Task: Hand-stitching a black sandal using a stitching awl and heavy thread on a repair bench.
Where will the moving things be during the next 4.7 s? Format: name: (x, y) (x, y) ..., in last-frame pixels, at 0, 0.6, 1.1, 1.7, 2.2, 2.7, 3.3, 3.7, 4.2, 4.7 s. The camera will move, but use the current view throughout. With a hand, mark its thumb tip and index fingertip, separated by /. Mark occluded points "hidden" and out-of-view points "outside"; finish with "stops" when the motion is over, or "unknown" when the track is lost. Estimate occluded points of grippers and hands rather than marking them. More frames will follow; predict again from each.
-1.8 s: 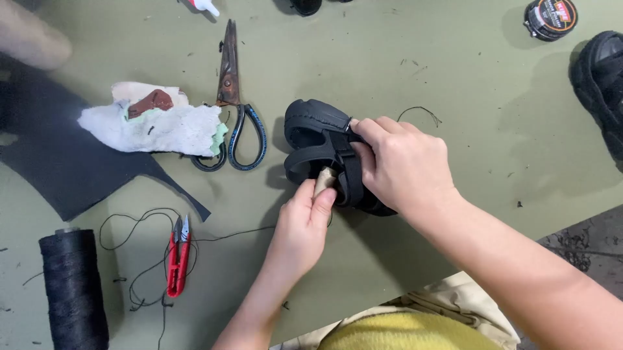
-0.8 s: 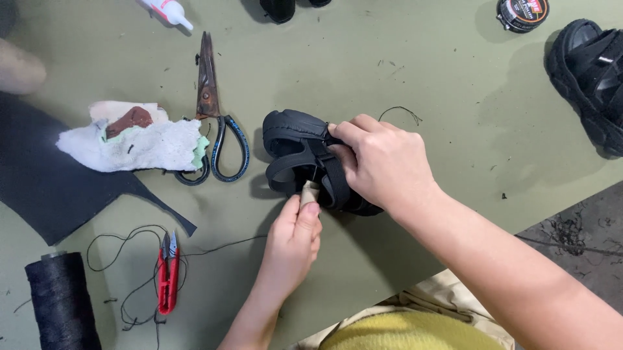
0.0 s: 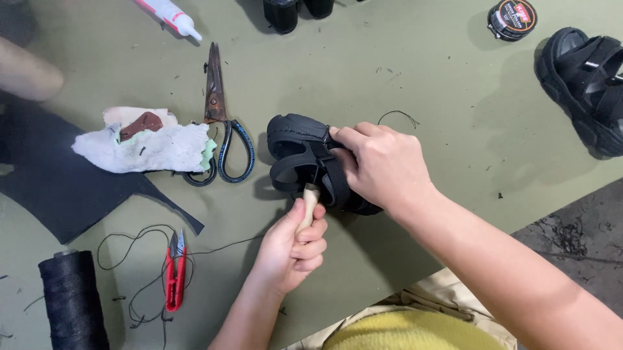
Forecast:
black strap sandal: (318, 162) (319, 163) (319, 164) (347, 149) (336, 157) (336, 157) (333, 160) stops
wooden-handled stitching awl: (311, 196) (311, 198) (310, 198) (313, 210) (306, 210) (310, 214) (307, 211) (313, 213) (305, 209) (309, 216)
left hand: (299, 199)/(317, 215) (314, 208)/(319, 224) (310, 204)/(318, 222) (312, 216)/(316, 236) (305, 221)/(310, 237) (308, 222)/(314, 240) (309, 220)/(308, 240) (314, 225)/(307, 243) (305, 219)/(309, 237) (307, 222)/(314, 241)
right hand: (341, 147)/(337, 136) (341, 151)/(343, 137) (341, 153)/(351, 117) (357, 133)/(378, 104) (349, 146)/(374, 102) (354, 148)/(375, 104) (358, 152)/(376, 108) stops

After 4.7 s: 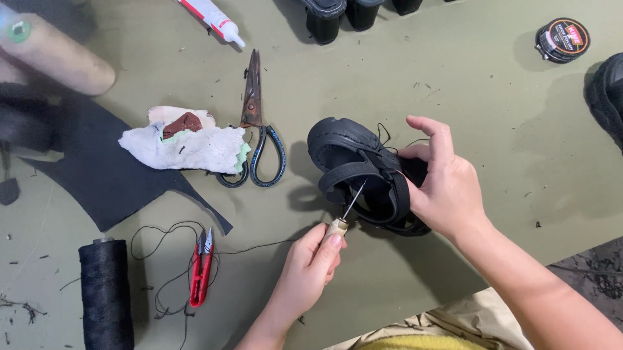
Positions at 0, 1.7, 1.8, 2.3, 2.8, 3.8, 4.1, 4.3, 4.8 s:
black strap sandal: (366, 178) (382, 178) (381, 184) (384, 193) (371, 190) (381, 192) (382, 195) (382, 188) (385, 186)
wooden-handled stitching awl: (338, 228) hidden hidden (306, 166) (294, 162) (297, 162) (299, 161) (300, 159) (302, 157)
length of heavy black thread: (255, 247) (262, 276) (281, 289) (324, 246) (390, 146) (396, 153) (383, 165) (397, 150) (421, 140)
left hand: (336, 235)/(340, 254) outside outside (342, 171)/(317, 124) (334, 174)/(316, 142) (334, 173)/(319, 139) (333, 173)/(318, 141) stops
right hand: (391, 172)/(413, 125) (410, 171)/(403, 144) (410, 179)/(401, 152) (416, 189)/(404, 169) (392, 169)/(391, 161) (403, 149)/(429, 176) (382, 151)/(403, 180) (395, 121)/(401, 158) (468, 89)/(461, 124)

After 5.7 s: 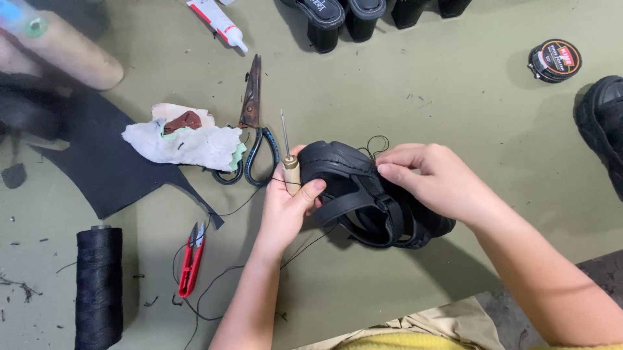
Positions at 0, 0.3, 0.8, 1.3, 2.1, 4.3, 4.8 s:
length of heavy black thread: (376, 149) (371, 144) (376, 136) (373, 142) (371, 154) hidden (509, 143)
right hand: (383, 168)/(368, 171) (373, 174)/(371, 163) (374, 165)/(378, 166) (378, 162)/(381, 175) (378, 157)/(391, 177) unknown

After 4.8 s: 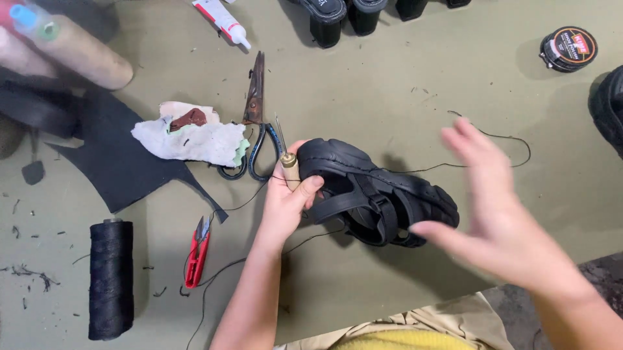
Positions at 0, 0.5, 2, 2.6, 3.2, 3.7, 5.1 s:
black strap sandal: (375, 194) (367, 181) (384, 167) (382, 172) (381, 174) (376, 177) (343, 194)
wooden-handled stitching awl: (289, 165) (285, 197) (319, 299) (314, 315) (307, 326) (132, 320) (248, 171)
length of heavy black thread: (506, 139) (506, 139) (364, 243) (363, 249) (357, 262) (231, 281) (472, 204)
left hand: (321, 177)/(312, 144) (308, 200)/(297, 173) (360, 289)/(352, 297) (360, 305)/(350, 315) (355, 314)/(345, 327) (155, 307)/(114, 274) (275, 174)/(273, 143)
right hand: (421, 230)/(446, 135) (395, 188)/(392, 157) (422, 164)/(405, 151) (406, 169)/(403, 156) (406, 174)/(404, 157) (406, 178)/(404, 167) (468, 215)/(469, 213)

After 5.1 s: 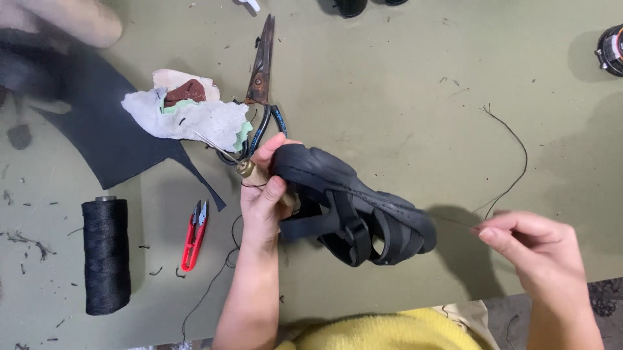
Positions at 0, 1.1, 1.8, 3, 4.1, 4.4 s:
black strap sandal: (352, 206) (362, 215) (361, 210) (363, 214) stops
wooden-handled stitching awl: (249, 172) (295, 162) (272, 170) (196, 254) (276, 254) (327, 226)
length of heavy black thread: (487, 216) (453, 192) (465, 193) stops
left hand: (279, 180)/(279, 138) (321, 162)/(310, 149) (295, 164)/(290, 147) (209, 271)/(210, 232) (279, 273)/(278, 250) (322, 244)/(304, 242)
right hand: (482, 235)/(483, 233) (444, 314)/(445, 327) (378, 272)/(397, 209) (379, 267)/(396, 210) (378, 268)/(399, 199) (380, 266)/(390, 211)

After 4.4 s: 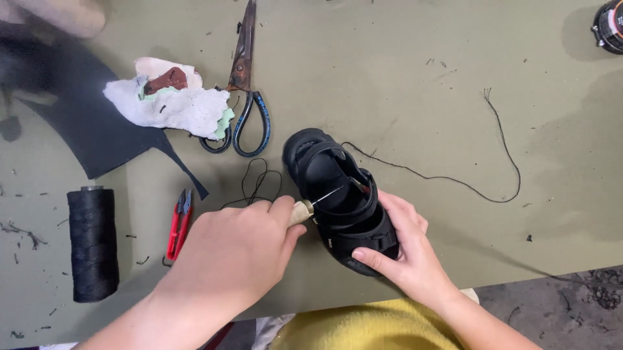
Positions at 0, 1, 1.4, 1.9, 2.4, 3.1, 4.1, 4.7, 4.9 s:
black strap sandal: (341, 201) (343, 198) (343, 197) (337, 187) (326, 185) (323, 175) stops
wooden-handled stitching awl: (300, 211) (305, 198) (305, 197) (297, 197) (283, 218) (277, 238) (282, 248) (293, 235) (298, 228)
left hand: (294, 229)/(276, 227) (297, 212)/(278, 217) (298, 211)/(278, 216) (292, 210)/(277, 210) (281, 236)/(262, 214) (279, 253)/(261, 227) (286, 261)/(269, 234) (301, 240)/(284, 233) (306, 231)/(286, 223)
right hand: (356, 251)/(368, 196) (357, 250)/(371, 192) (358, 249)/(370, 191) (347, 257)/(355, 180) (341, 245)/(335, 207) (353, 210)/(333, 200) (344, 207)/(332, 196) (342, 208)/(331, 195) (350, 205)/(334, 199)

